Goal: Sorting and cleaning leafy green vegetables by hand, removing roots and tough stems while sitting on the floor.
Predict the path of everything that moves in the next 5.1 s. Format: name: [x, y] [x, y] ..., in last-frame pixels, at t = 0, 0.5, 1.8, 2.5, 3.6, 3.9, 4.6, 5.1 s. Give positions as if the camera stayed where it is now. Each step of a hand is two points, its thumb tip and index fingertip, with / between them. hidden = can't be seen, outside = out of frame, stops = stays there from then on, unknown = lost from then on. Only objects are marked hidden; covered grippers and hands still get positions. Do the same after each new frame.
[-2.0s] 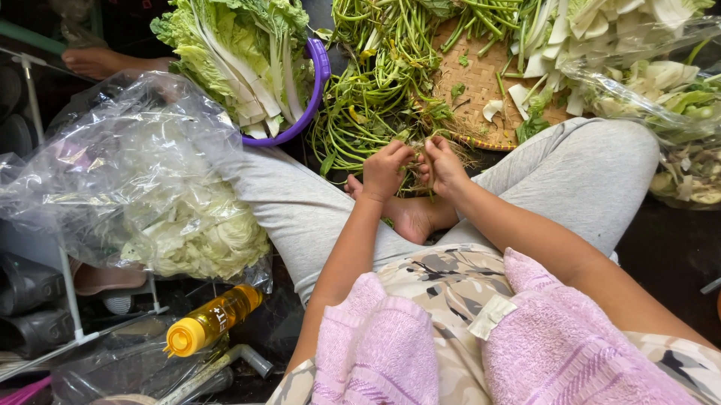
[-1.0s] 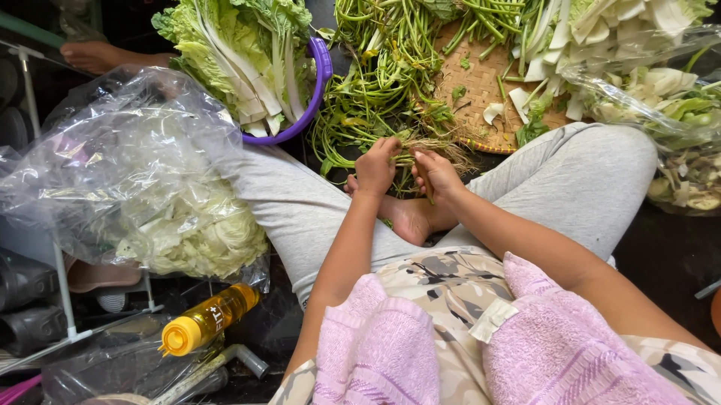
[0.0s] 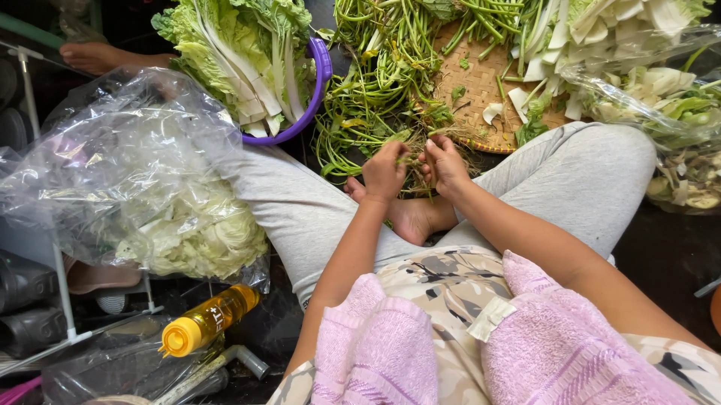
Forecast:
small knife: [433, 169] [433, 165] [419, 181] [420, 181] [425, 182] [426, 181] [426, 174] [422, 183]
left hand: [410, 153]/[406, 152] [392, 168]/[386, 155] [397, 156]/[396, 153] [395, 162]/[397, 155] [409, 155]/[407, 153] [413, 159]/[412, 158] [388, 158]/[383, 153] [398, 152]/[394, 149]
right hand: [427, 140]/[430, 138] [431, 138]/[430, 138] [405, 157]/[408, 145] [406, 156]/[408, 148] [418, 156]/[417, 152] [420, 151]/[423, 152] [423, 145]/[419, 147] [407, 157]/[407, 147]

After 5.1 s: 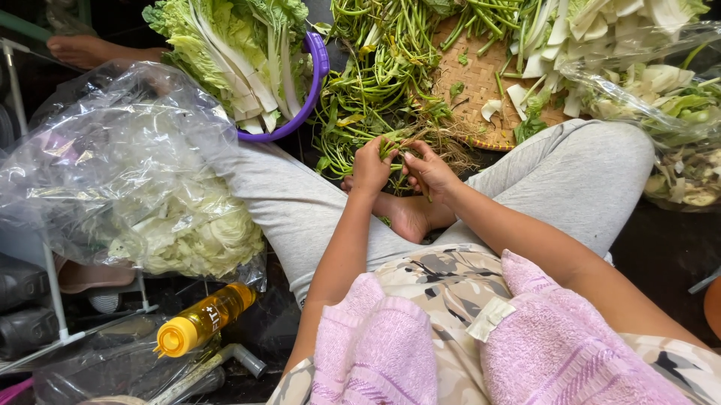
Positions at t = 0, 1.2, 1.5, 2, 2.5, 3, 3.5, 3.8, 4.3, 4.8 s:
small knife: [419, 180] [448, 142] [431, 163] [425, 166] [421, 172] [425, 162] [430, 162] [418, 161] [428, 149] [419, 158]
bunch of water spinach: [363, 142] [366, 142] [365, 144] [366, 143] [368, 142] [366, 141] [378, 139] [364, 136] [366, 138] [375, 135]
left hand: [395, 149]/[391, 146] [407, 176]/[404, 162] [396, 159]/[398, 150] [400, 155]/[396, 147] [403, 149]/[404, 143] [398, 166]/[396, 152] [384, 145]/[385, 138] [356, 125]/[352, 120] [361, 124]/[359, 117] [401, 139]/[398, 133]
right hand: [404, 154]/[405, 144] [453, 117]/[449, 121] [425, 135]/[422, 136] [414, 144]/[410, 139] [410, 149]/[413, 140] [417, 140]/[412, 144] [422, 138]/[420, 148] [416, 146]/[410, 160] [430, 131]/[419, 121] [416, 145]/[409, 125]

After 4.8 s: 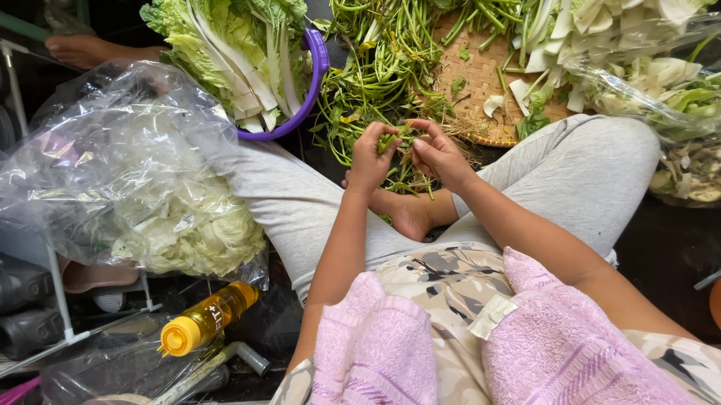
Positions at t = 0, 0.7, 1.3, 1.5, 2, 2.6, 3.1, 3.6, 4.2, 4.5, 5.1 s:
small knife: [419, 155] [416, 170] [440, 164] [443, 163] [424, 167] [424, 169] [431, 157] [424, 164] stops
bunch of water spinach: [374, 133] [374, 131] [367, 124] [369, 124] [367, 128] [369, 135] [360, 132] [356, 132] [361, 136] stops
left hand: [400, 136]/[397, 130] [385, 131]/[376, 129] [387, 136]/[389, 122] [404, 129]/[393, 123] [400, 137]/[401, 132] [411, 148]/[407, 145] [375, 144]/[374, 131] [373, 139]/[379, 133] [400, 143]/[397, 133] [402, 143]/[401, 135] [404, 148]/[406, 141]
right hand: [416, 142]/[408, 122] [408, 151]/[413, 139] [447, 140]/[446, 143] [450, 138]/[451, 141] [420, 144]/[416, 141] [419, 142]/[418, 146] [434, 134]/[435, 129] [422, 141]/[414, 139] [409, 146]/[410, 140] [410, 145]/[411, 133] [415, 146]/[415, 139]

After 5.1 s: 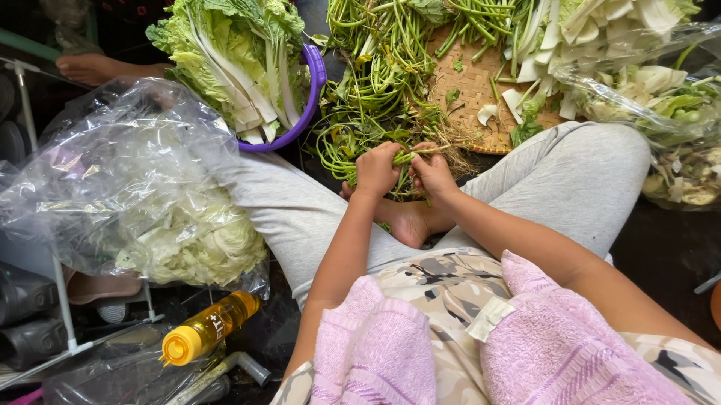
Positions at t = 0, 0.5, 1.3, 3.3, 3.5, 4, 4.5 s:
small knife: [420, 178] [418, 183] [450, 141] hidden hidden [491, 66] [507, 54]
bunch of water spinach: [363, 151] [360, 141] [348, 153] hidden [491, 10] stops
left hand: [402, 157]/[403, 151] [362, 136]/[362, 127] [276, 139]/[283, 134] [374, 125]/[363, 106] [403, 92]/[384, 68] [424, 46]/[402, 5] [390, 51]/[386, 26]
right hand: [412, 155]/[412, 148] [412, 158]/[409, 170] [432, 137]/[428, 139] unknown

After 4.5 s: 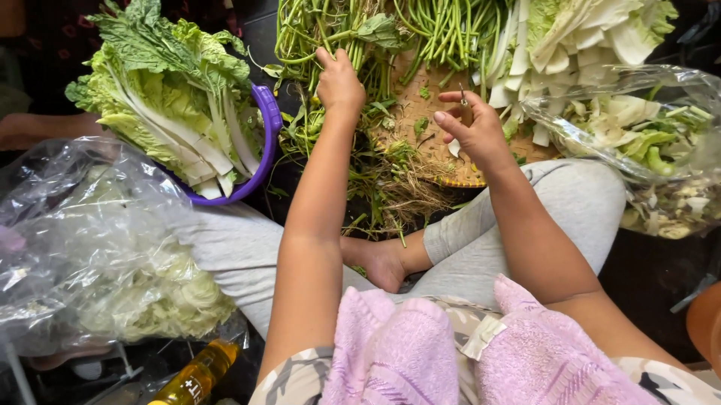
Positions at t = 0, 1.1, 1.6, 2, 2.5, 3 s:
small knife: [464, 110] [452, 135] [441, 192] [414, 226] [401, 236] [407, 223]
bunch of water spinach with roots: [344, 54] [346, 184] [340, 179] [332, 200] stops
left hand: [346, 85]/[339, 59] [349, 212]/[347, 177] [376, 187]/[373, 180] [375, 217]/[373, 208] [370, 214]/[369, 205] [363, 212]/[361, 206]
right hand: [435, 115]/[439, 101] [426, 136]/[433, 120] [451, 169]/[427, 169] [406, 201]/[404, 194] [385, 215]/[381, 203] [394, 202]/[391, 186]

